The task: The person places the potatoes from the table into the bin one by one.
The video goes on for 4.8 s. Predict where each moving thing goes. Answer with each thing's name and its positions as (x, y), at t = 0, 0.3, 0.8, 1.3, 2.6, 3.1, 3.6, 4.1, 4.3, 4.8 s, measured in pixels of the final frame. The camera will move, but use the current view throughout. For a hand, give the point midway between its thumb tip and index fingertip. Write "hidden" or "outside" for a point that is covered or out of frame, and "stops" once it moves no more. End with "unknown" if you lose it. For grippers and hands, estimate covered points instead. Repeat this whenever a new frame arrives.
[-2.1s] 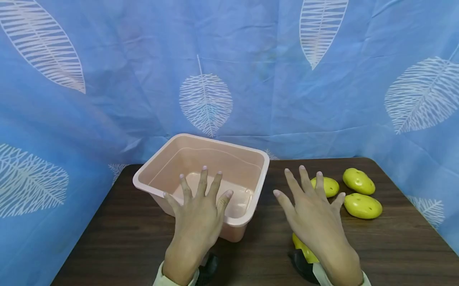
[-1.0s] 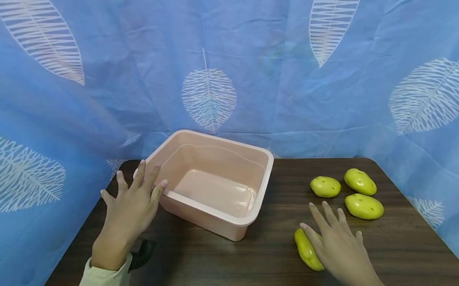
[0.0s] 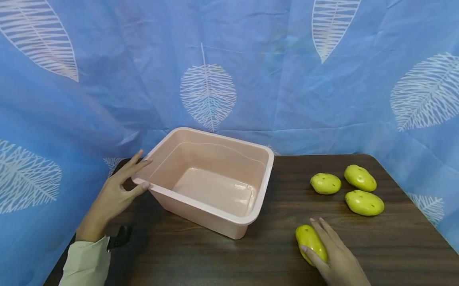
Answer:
yellow potato: (311, 245) (311, 245) (311, 245) (311, 244) (318, 241) (314, 232) (308, 217) (292, 193) (283, 185) (253, 167)
right hand: (310, 230) (307, 236) (304, 240) (305, 240) (311, 236) (307, 228) (300, 215) (284, 192) (275, 184) (248, 167)

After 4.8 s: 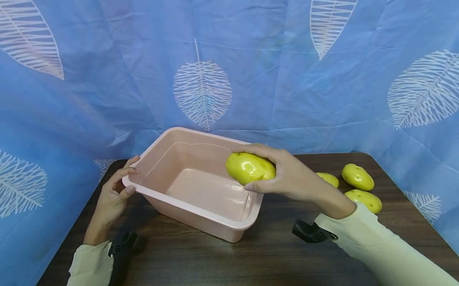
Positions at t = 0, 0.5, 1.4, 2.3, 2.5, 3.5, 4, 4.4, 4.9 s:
yellow potato: (251, 169) (217, 157) (175, 142) (173, 151) (172, 153) (179, 158) (201, 186) stops
right hand: (246, 169) (211, 157) (172, 142) (168, 152) (167, 154) (176, 157) (176, 153) (179, 144) (199, 145)

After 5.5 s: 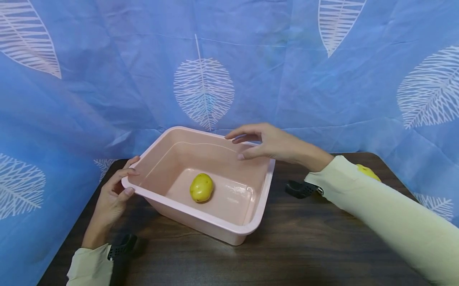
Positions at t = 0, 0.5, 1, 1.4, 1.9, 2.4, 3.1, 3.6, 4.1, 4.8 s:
right hand: (237, 147) (266, 152) (306, 162) (330, 169) (359, 178) (369, 187) (369, 195) (364, 198) stops

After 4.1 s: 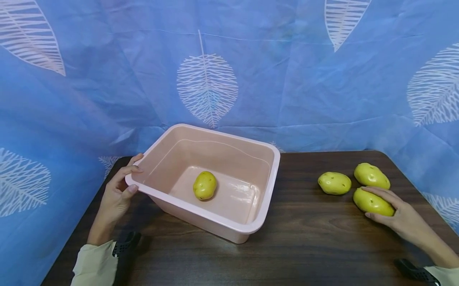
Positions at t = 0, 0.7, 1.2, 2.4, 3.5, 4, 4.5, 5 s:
yellow potato: (374, 203) (373, 203) (372, 203) (349, 193) (289, 169) (264, 157) (229, 141) (197, 133)
right hand: (367, 198) (368, 198) (368, 197) (350, 188) (289, 163) (263, 151) (226, 136) (194, 128)

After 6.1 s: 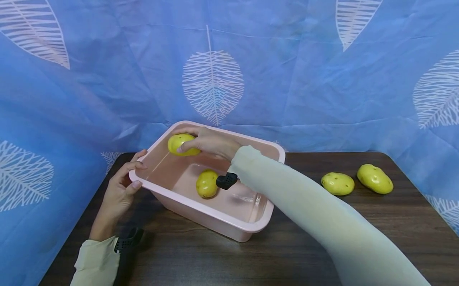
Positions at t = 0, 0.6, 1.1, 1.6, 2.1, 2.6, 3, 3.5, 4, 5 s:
yellow potato: (184, 145) (186, 155) (171, 188) stops
right hand: (181, 142) (182, 153) (185, 150) (194, 143) (220, 143) (253, 146) (281, 150) (325, 164) (346, 184) (350, 179)

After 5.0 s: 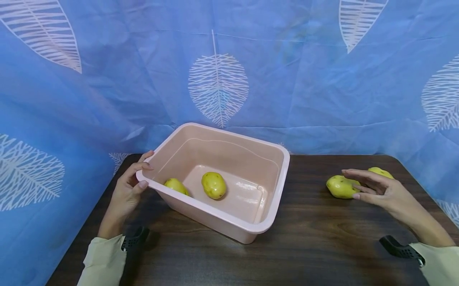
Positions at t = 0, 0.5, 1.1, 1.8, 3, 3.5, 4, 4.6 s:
yellow potato: (343, 187) (344, 187) (343, 189) (340, 194) (338, 187) (338, 181) (331, 174) (310, 161)
right hand: (355, 181) (350, 179) (344, 186) (337, 192) (336, 183) (336, 176) (328, 168) (307, 156)

